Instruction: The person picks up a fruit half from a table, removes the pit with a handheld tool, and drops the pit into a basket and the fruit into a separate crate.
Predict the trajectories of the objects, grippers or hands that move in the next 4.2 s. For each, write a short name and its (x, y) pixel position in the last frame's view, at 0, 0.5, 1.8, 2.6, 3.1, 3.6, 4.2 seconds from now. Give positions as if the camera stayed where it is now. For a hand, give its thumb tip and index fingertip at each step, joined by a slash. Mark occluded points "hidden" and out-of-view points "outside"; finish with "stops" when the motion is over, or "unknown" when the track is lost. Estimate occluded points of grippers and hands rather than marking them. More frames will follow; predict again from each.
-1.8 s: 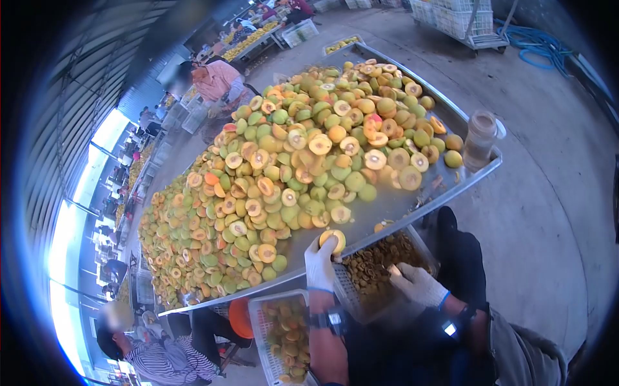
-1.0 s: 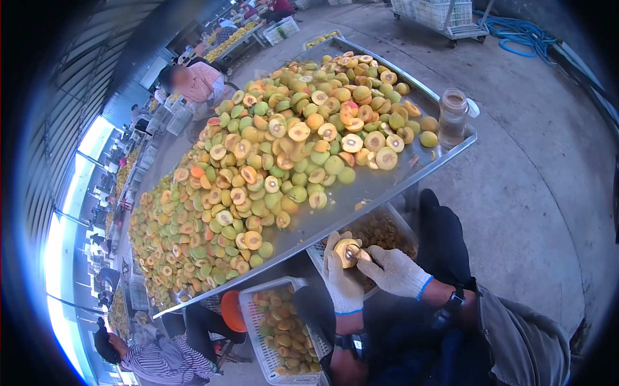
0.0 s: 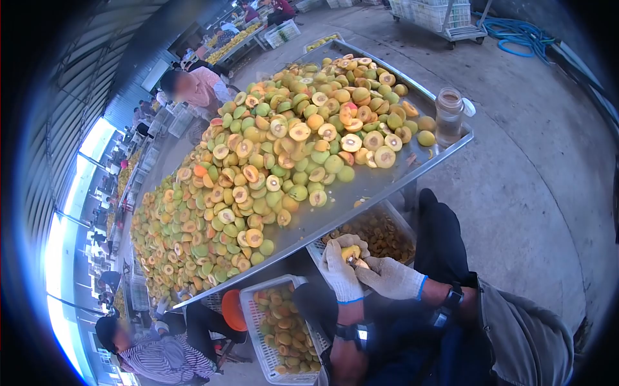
small metal pitting tool: (360, 262) (363, 269) (371, 255) (372, 253) (366, 248) (360, 252) (357, 261)
yellow peach half: (350, 254) (355, 258) (266, 318) hidden hidden hidden hidden
pale yellow-green peach half: (318, 198) (318, 198) (318, 198) (327, 194) (343, 239) (345, 251) (346, 256)
left hand: (330, 242)/(350, 242) (336, 240)/(361, 251) (251, 315)/(257, 309) (331, 192)/(315, 194) (326, 232)/(342, 222) (327, 245)/(341, 234) (323, 249)/(341, 241)
right hand: (357, 270)/(360, 272) (359, 275)/(368, 290) (372, 256)/(382, 274) (371, 256)/(379, 268) (369, 254)/(376, 266) (361, 259)/(359, 250) (355, 267)/(358, 249)

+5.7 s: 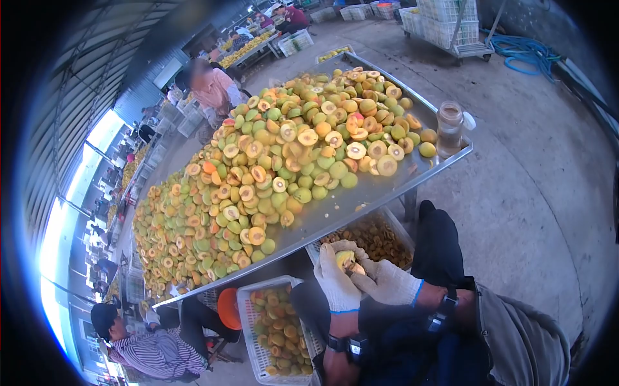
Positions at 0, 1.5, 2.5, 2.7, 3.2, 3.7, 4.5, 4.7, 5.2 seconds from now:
small metal pitting tool: (357, 268) (361, 276) (363, 273) (363, 270) (353, 270) (355, 269) (370, 264) (371, 262) (374, 249)
pale yellow-green peach half: (344, 259) (352, 272) (351, 266) (347, 266) (320, 270) (257, 318) hidden hidden hidden
peach pit with yellow flesh: hidden hidden hidden hidden (344, 270) (351, 266) (360, 265) hidden hidden
left hand: (324, 247)/(349, 249) (345, 252)/(367, 267) (332, 244)/(358, 254) (323, 251)/(349, 251) (300, 260)/(324, 258) (254, 312)/(253, 305) (365, 264)/(356, 256) (343, 259)/(343, 257) (357, 249)/(352, 244)
right hand: (353, 276)/(358, 275) (358, 281)/(368, 299) (362, 279)/(369, 286) (361, 278)/(363, 273) (359, 276)/(363, 269) (357, 279)/(366, 268) (373, 273)/(375, 265) (374, 272)/(377, 264) (377, 256)/(383, 253)

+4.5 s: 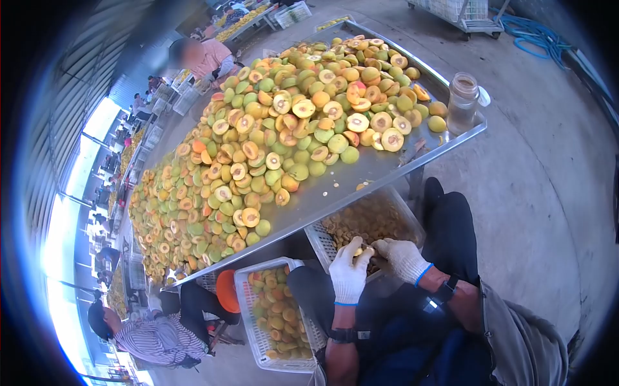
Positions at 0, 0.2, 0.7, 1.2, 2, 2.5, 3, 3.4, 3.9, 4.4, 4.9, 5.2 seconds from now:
small metal pitting tool: (372, 250) (373, 248) (377, 233) (381, 231) (372, 238) (361, 251) (358, 255) (362, 254) (356, 256) (355, 264) (357, 266) (357, 270)
orange-yellow peach half: (282, 197) (282, 197) (282, 197) (282, 197) (295, 203) (340, 245) (347, 251) (351, 250) (343, 254) (343, 256) (342, 260) (339, 267)
left hand: (366, 251)/(357, 242) (342, 245)/(343, 243) (358, 234)/(352, 228) (294, 211)/(289, 207) (296, 203)/(291, 195) (322, 240)/(333, 225) (320, 245)/(344, 234) (326, 240)/(346, 233) (318, 244)/(341, 239) (325, 241)/(347, 245) (320, 244)/(347, 247) (314, 247)/(343, 253)
right hand: (376, 260)/(377, 250) (376, 258)/(380, 250) (380, 241)/(386, 238) (380, 239)/(385, 235) (372, 246)/(372, 234) (363, 260)/(367, 253) (358, 261)/(363, 254) (359, 263)/(365, 251) (354, 263)/(360, 250) (350, 273)/(355, 253) (352, 276)/(361, 256) (353, 282)/(363, 273)

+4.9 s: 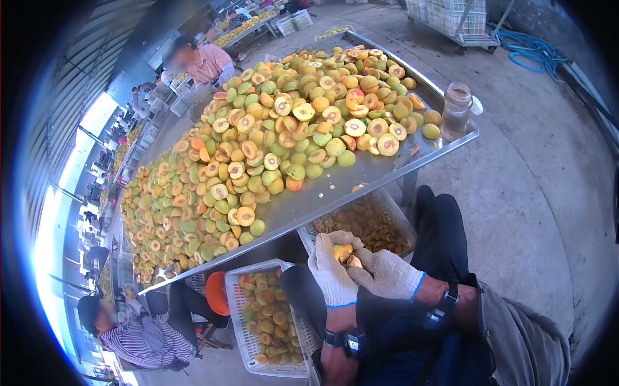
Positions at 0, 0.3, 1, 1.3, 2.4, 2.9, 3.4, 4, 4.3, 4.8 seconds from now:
small metal pitting tool: (354, 262) (354, 264) (359, 268) (360, 268) (364, 263) (376, 257) (369, 247) (371, 246) (369, 248) (353, 239)
orange-yellow peach half: (341, 253) (339, 258) (347, 263) (347, 264) (349, 249) (334, 250) hidden hidden hidden hidden
large yellow-green peach half: (276, 186) (276, 186) (276, 186) (276, 186) (276, 186) (276, 186) (276, 186) (290, 165) (292, 169) (327, 231)
left hand: (320, 237)/(346, 241) (314, 238)/(343, 245) (325, 246)/(355, 252) (326, 245)/(357, 256) (321, 235)/(344, 237) (311, 241)/(330, 235) (240, 296)/(239, 292) (305, 170)/(295, 156) (300, 166)/(289, 165) (307, 230)/(323, 217)
right hand: (350, 271)/(358, 253) (351, 275)/(361, 268) (357, 276)/(360, 273) (358, 278)/(359, 278) (368, 262)/(387, 276) (384, 245)/(384, 277) (370, 252)/(378, 266) (371, 252)/(378, 259) (369, 252)/(374, 256) (354, 246)/(360, 255)

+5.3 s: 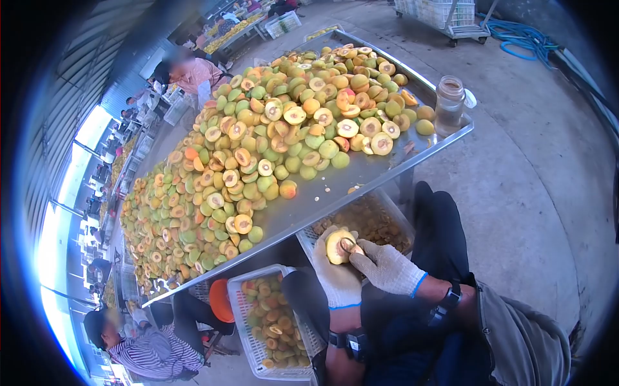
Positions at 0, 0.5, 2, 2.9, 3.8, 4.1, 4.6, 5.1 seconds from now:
small metal pitting tool: (354, 249) (354, 253) (361, 266) (359, 278) (368, 264) (366, 255) (362, 257) (358, 265)
large yellow-green peach half: (339, 247) (344, 251) (360, 255) (360, 268) (362, 255) (331, 261) hidden hidden
peach pit with yellow flesh: hidden hidden hidden hidden hidden (362, 249) (356, 250) (349, 260)
left hand: (319, 240)/(333, 228) (327, 240)/(335, 229) (341, 245)/(363, 238) (354, 254)/(370, 258) (349, 240)/(358, 244) (314, 244)/(329, 244) (247, 333)/(253, 330) (335, 277)/(319, 265)
right hand: (354, 255)/(357, 257) (355, 260)/(360, 261) (361, 270)/(365, 287) (359, 280)/(369, 297) (365, 265)/(373, 281) (366, 257)/(371, 263) (359, 265)/(361, 256) (357, 272)/(363, 265)

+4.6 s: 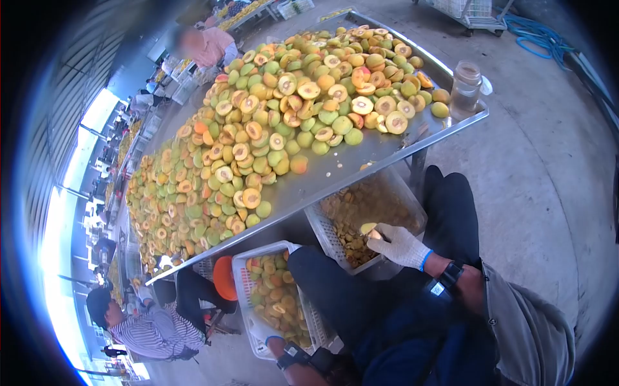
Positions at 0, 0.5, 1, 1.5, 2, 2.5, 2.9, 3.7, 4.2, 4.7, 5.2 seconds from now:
small metal pitting tool: (373, 234) (368, 243) (381, 233) (387, 222) (380, 226) (369, 222) (372, 233) (373, 239) stops
red-blushed peach half: (299, 164) (299, 164) (299, 164) (299, 164) (304, 167) (353, 220) (358, 229) (363, 232) stops
peach pit with yellow flesh: (368, 228) (360, 237) (356, 224) hidden hidden hidden hidden hidden hidden hidden hidden
left hand: (250, 311)/(256, 308) (345, 253)/(329, 240) (358, 225)/(351, 216) (298, 166)/(286, 165) (308, 158)/(304, 159) (342, 233)/(345, 206) (335, 226)/(348, 213) (338, 222)/(358, 216) (330, 223)/(356, 217) (329, 226)/(353, 219) (334, 224)/(363, 221)
right hand: (370, 243)/(372, 234) (367, 250)/(373, 243) (380, 241)/(386, 235) (385, 229)/(390, 230) (380, 232)/(385, 230) (371, 230)/(371, 237) (373, 242)/(376, 237) (371, 247)/(375, 242) (370, 248)/(375, 244) (369, 249)/(375, 242) (371, 251)/(376, 249)

